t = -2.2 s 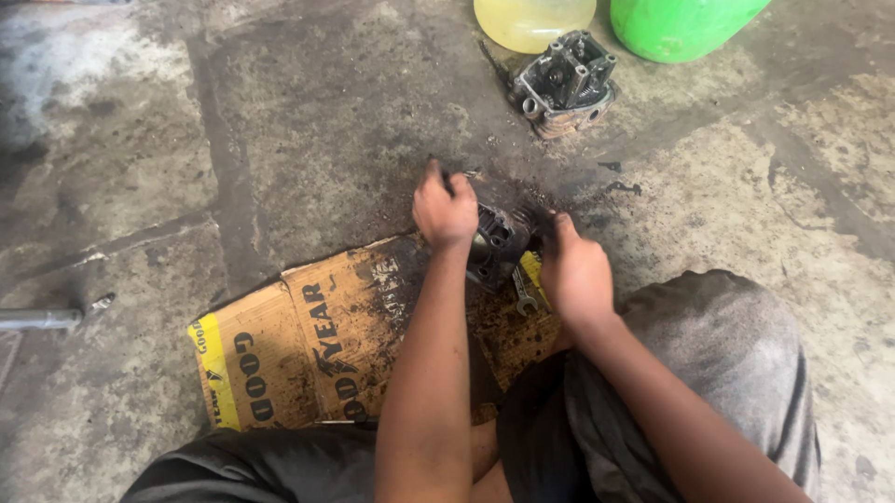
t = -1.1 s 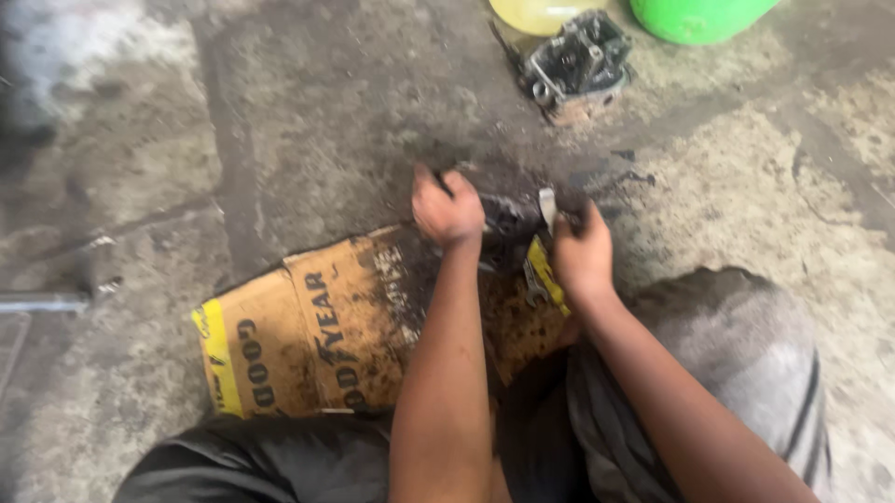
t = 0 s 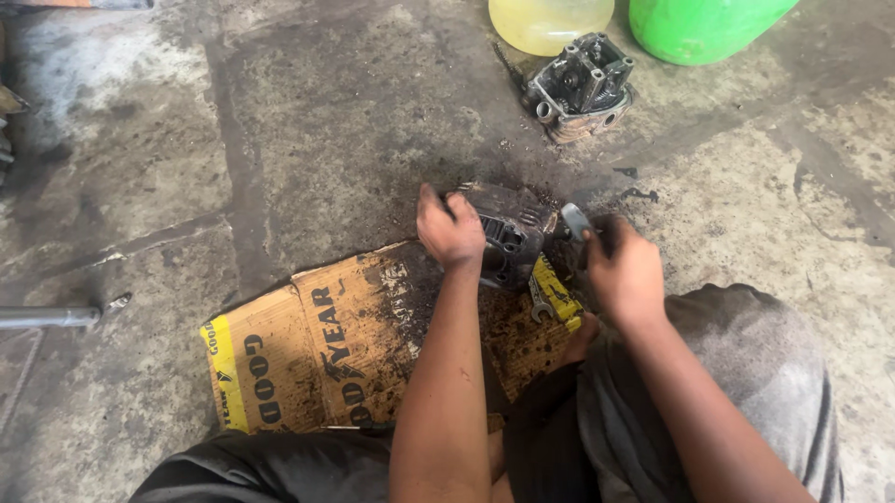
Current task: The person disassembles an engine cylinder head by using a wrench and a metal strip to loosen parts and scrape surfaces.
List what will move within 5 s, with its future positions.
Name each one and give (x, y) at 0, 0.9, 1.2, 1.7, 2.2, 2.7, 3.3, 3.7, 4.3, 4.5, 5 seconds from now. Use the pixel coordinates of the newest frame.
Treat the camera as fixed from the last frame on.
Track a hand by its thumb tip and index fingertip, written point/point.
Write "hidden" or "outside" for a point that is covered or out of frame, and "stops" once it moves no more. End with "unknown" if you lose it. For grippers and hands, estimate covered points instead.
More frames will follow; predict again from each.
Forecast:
dark finned engine cylinder block: (506, 233) (500, 237) (499, 235) (499, 235) (504, 235) (510, 239) (501, 231) (496, 231) (503, 237) (513, 238) (472, 257)
flat metal scraper strip: (578, 224) (552, 220) (569, 232) (559, 224) (558, 218) (500, 194) (560, 202) (534, 200) (535, 207) (531, 183) (526, 209)
left hand: (451, 193)/(439, 187) (447, 201)/(431, 189) (445, 204)/(442, 202) (447, 206)/(442, 189) (452, 204)/(459, 202) (457, 209)/(448, 197) (449, 206)/(455, 195) (448, 204)/(454, 198) (452, 209)/(457, 202) (461, 208)/(459, 196) (413, 208)/(409, 198)
right hand: (589, 232)/(592, 226) (562, 223)/(565, 215) (578, 229)/(586, 229) (563, 218)/(580, 220) (560, 212)/(575, 213) (506, 196)/(522, 195) (580, 204)/(580, 199) (549, 192)/(567, 197) (535, 201)/(563, 208) (533, 176)/(547, 188) (531, 209)/(532, 216)

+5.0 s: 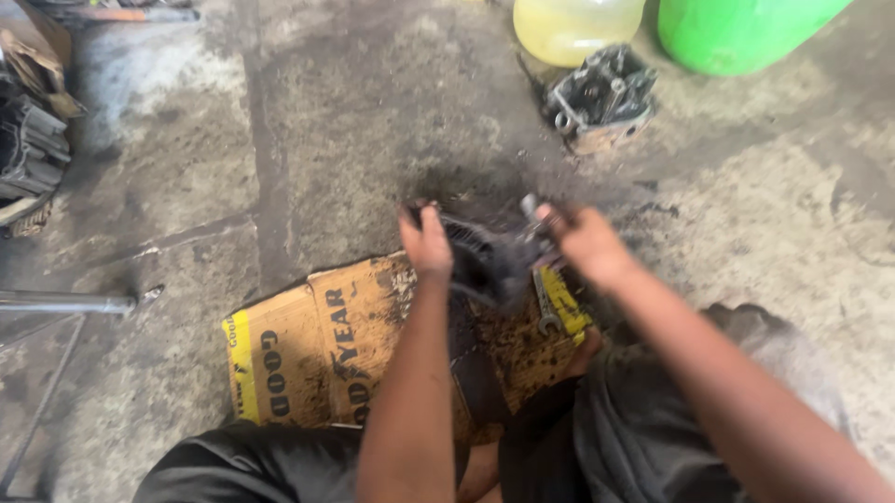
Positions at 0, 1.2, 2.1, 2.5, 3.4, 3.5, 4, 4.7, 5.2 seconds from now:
dark finned engine cylinder block: (485, 257) (514, 264) (448, 289) (428, 299) (435, 282) (434, 280) (460, 258) stops
flat metal scraper strip: (534, 211) (572, 256) (507, 310) (502, 261) (516, 262) (513, 266) (511, 285) (516, 288) (519, 284)
left hand: (429, 206)/(426, 197) (471, 212)/(464, 221) (382, 256)/(383, 255) (356, 266)/(359, 272) (405, 189)/(400, 197) (421, 186)/(414, 195) (488, 197)/(466, 203) stops
right hand: (537, 211)/(542, 217) (569, 265)/(582, 272) (510, 334)/(516, 299) (485, 279)/(496, 288) (534, 266)/(533, 254) (540, 268)/(525, 258) (537, 296)/(525, 275) (529, 293)/(529, 293) (528, 292)/(531, 290)

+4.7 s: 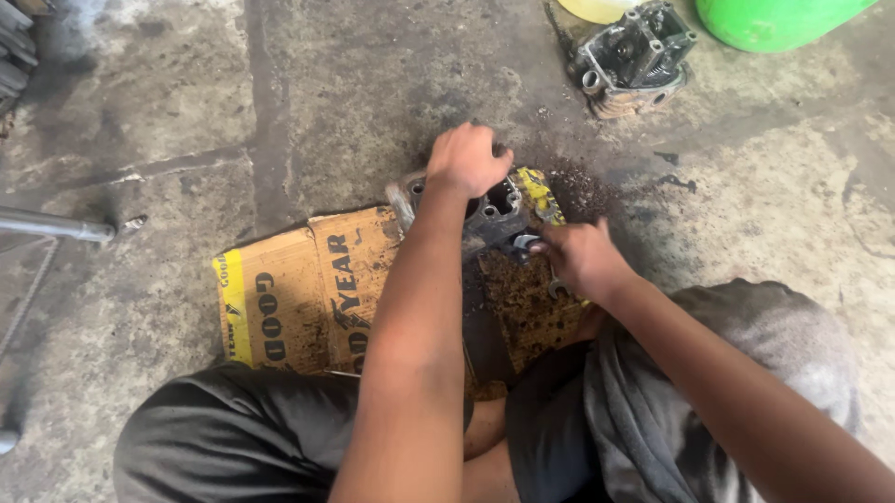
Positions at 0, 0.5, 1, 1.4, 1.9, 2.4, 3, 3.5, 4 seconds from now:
dark finned engine cylinder block: (473, 212) (473, 208) (474, 209) (487, 201) (483, 194) (476, 189) (473, 191) (452, 205) (452, 199)
flat metal scraper strip: (527, 243) (529, 240) (526, 234) (524, 290) (567, 187) (560, 164) (539, 153) (503, 169) (544, 132)
left hand: (509, 153)/(482, 158) (509, 152)/(484, 154) (510, 149)/(486, 149) (522, 141)/(498, 140) (486, 133)/(467, 138) (447, 133)/(440, 145) (435, 124)/(424, 146) (415, 145)/(400, 162) (408, 153)/(394, 169)
right hand: (541, 248)/(540, 249) (539, 248)/(540, 246) (550, 237)/(551, 238) (546, 285)/(554, 283) (575, 197)/(582, 196) (564, 172)/(571, 173) (548, 159)/(545, 172) (506, 174)/(513, 176) (543, 140)/(546, 141)

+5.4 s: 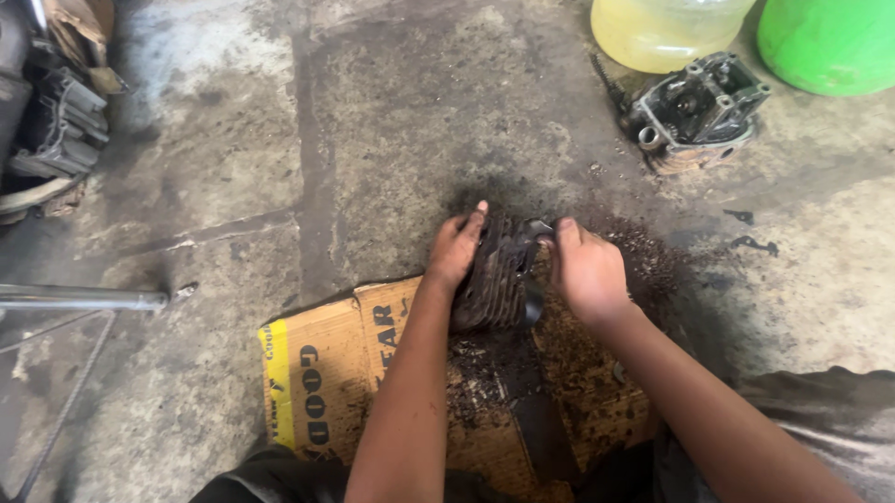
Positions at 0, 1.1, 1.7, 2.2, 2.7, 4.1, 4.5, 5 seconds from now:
flat metal scraper strip: (545, 231) (543, 231) (535, 233) (565, 229) (555, 233) (541, 230) (570, 215) (546, 226)
left hand: (484, 209)/(471, 217) (485, 208)/(480, 220) (483, 207)/(478, 224) (481, 205)/(470, 217) (478, 209)/(473, 222) (480, 208)/(471, 217) (481, 207)/(465, 217) (502, 303)/(465, 275)
right hand: (557, 237)/(562, 232) (562, 243)/(556, 232) (540, 242)/(558, 236) (579, 228)/(586, 233) (574, 235)/(567, 223) (554, 238)/(564, 238) (556, 235)/(557, 220) (535, 237)/(554, 220)

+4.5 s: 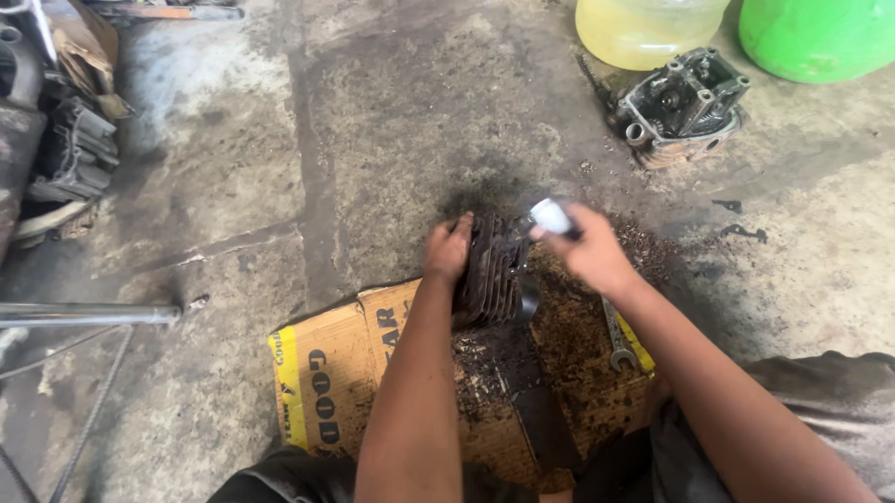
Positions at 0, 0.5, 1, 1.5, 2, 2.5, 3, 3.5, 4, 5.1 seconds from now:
dark finned engine cylinder block: (495, 271) (493, 281) (437, 260) (461, 285) (468, 281) (467, 283) (461, 285) (468, 279) (470, 281) (493, 287)
flat metal scraper strip: (551, 218) (528, 229) (539, 214) (555, 199) (518, 224) (518, 229) (518, 244) (525, 239) (527, 240) (587, 165)
left hand: (469, 214)/(455, 224) (487, 303)/(453, 279) (368, 249)/(374, 254) (394, 243)/(410, 267) (408, 237)/(421, 272) (409, 238)/(415, 281) (402, 244)/(414, 282) (406, 237)/(419, 272) (412, 240)/(421, 278) (446, 246)/(447, 269)
right hand: (539, 237)/(540, 223) (518, 240)/(535, 223) (544, 225)/(553, 226) (553, 207)/(562, 214) (535, 229)/(533, 222) (542, 237)/(530, 222) (528, 256)/(528, 258) (519, 250)/(538, 220) (519, 254)/(534, 244) (576, 178)/(582, 179)

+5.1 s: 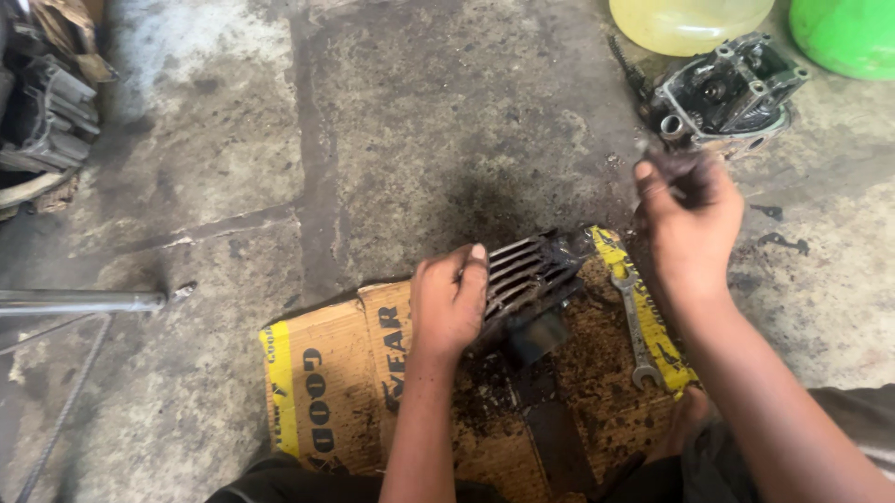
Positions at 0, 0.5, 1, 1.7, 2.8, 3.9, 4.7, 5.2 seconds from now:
dark finned engine cylinder block: (529, 293) (502, 284) (528, 309) (513, 290) (566, 298) stops
flat metal scraper strip: (652, 155) (568, 245) (632, 185) (591, 259) (631, 258) (622, 262) (619, 269) hidden
left hand: (476, 244)/(474, 270) (439, 232)/(439, 271) (486, 267)/(484, 277) (460, 239)/(456, 267) (539, 253)/(527, 270) (544, 261)/(530, 280) (545, 257)/(527, 269) (537, 267)/(527, 266)
right hand: (636, 170)/(643, 172) (563, 260)/(569, 253) (642, 187)/(638, 180) (601, 288)/(611, 255) (625, 277)/(633, 266) (633, 279)/(637, 268) (644, 305)/(627, 276) (632, 311)/(612, 282)

